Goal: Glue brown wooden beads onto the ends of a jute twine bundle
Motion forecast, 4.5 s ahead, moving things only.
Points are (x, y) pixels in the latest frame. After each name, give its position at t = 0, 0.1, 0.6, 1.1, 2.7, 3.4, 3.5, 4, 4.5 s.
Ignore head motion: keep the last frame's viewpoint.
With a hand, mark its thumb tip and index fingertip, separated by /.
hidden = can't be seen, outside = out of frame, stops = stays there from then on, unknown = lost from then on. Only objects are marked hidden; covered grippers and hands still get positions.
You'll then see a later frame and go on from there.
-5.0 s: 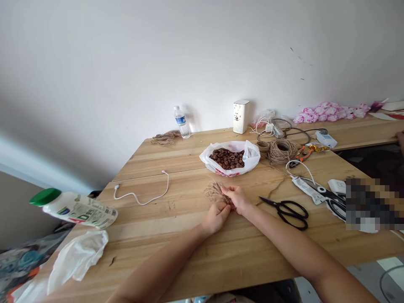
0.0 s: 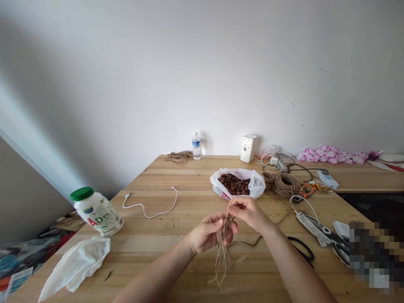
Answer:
looped jute twine bundle: (223, 244) (222, 243) (223, 242) (224, 235) (202, 215) (180, 203) (176, 201) (174, 203) (180, 204)
length of jute cord: (253, 245) (253, 245) (253, 245) (253, 245) (292, 180) hidden hidden hidden hidden
left hand: (225, 222)/(236, 220) (227, 220)/(235, 224) (223, 218)/(227, 230) (230, 220)/(231, 228) (207, 196)/(210, 196) (181, 182)/(188, 179) (179, 182)/(187, 179) (179, 182)/(187, 180) (186, 184)/(192, 182)
right hand: (228, 209)/(231, 215) (227, 209)/(232, 216) (231, 218)/(225, 210) (225, 208)/(229, 213) (293, 175)/(295, 172) (206, 261)/(207, 226) (211, 225)/(218, 206) (207, 223)/(212, 204) (241, 224)/(251, 209)

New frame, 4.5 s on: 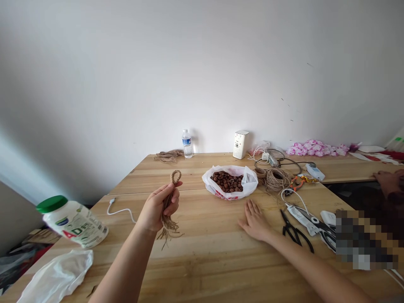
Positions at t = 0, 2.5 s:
looped jute twine bundle: (169, 208) (242, 228)
left hand: (175, 185)/(182, 183) outside
right hand: (235, 221)/(244, 205) outside/(210, 274)

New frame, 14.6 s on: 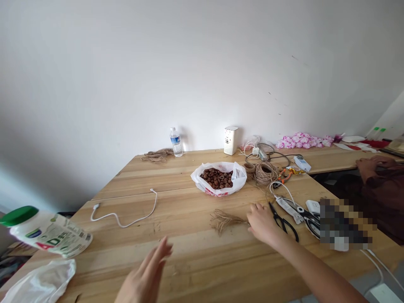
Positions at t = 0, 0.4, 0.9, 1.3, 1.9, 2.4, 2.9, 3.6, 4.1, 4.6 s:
looped jute twine bundle: (230, 220) (227, 218) (220, 220) (226, 215) (224, 220) (228, 219) (221, 223) (220, 215) (215, 214) (217, 216)
left hand: (172, 261)/(176, 232) (232, 217)/(235, 214) (222, 213)/(226, 220) (226, 223)/(230, 229) (226, 220)/(231, 221) (220, 251)/(238, 222) (225, 219)/(226, 218) (221, 212)/(217, 215) (216, 209)/(216, 206) (216, 206)/(215, 210)
right hand: (247, 228)/(246, 222) (231, 207)/(228, 206) (225, 196)/(221, 196) (227, 190)/(226, 196) (224, 191)/(225, 197) (229, 188)/(227, 190) (219, 198)/(218, 204) (218, 206)/(215, 205) stops

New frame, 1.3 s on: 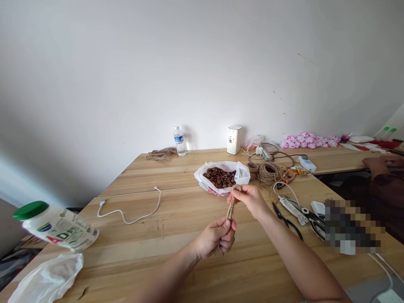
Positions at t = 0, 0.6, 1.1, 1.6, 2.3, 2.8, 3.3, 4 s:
looped jute twine bundle: (230, 215) (228, 220) (233, 219) (225, 223) (224, 214) (219, 213) stops
left hand: (229, 223)/(234, 229) (230, 220)/(234, 221) (224, 251)/(242, 222) (229, 219)/(230, 217) (224, 212)/(220, 215) (220, 209)/(220, 206) (219, 206)/(218, 209) (216, 204)/(214, 210)
right hand: (231, 190)/(230, 196) (228, 190)/(229, 197) (233, 188)/(230, 190) (222, 198)/(222, 204) (222, 206)/(218, 204) (219, 207)/(218, 203) (219, 206)/(218, 205) (218, 209)/(219, 215)

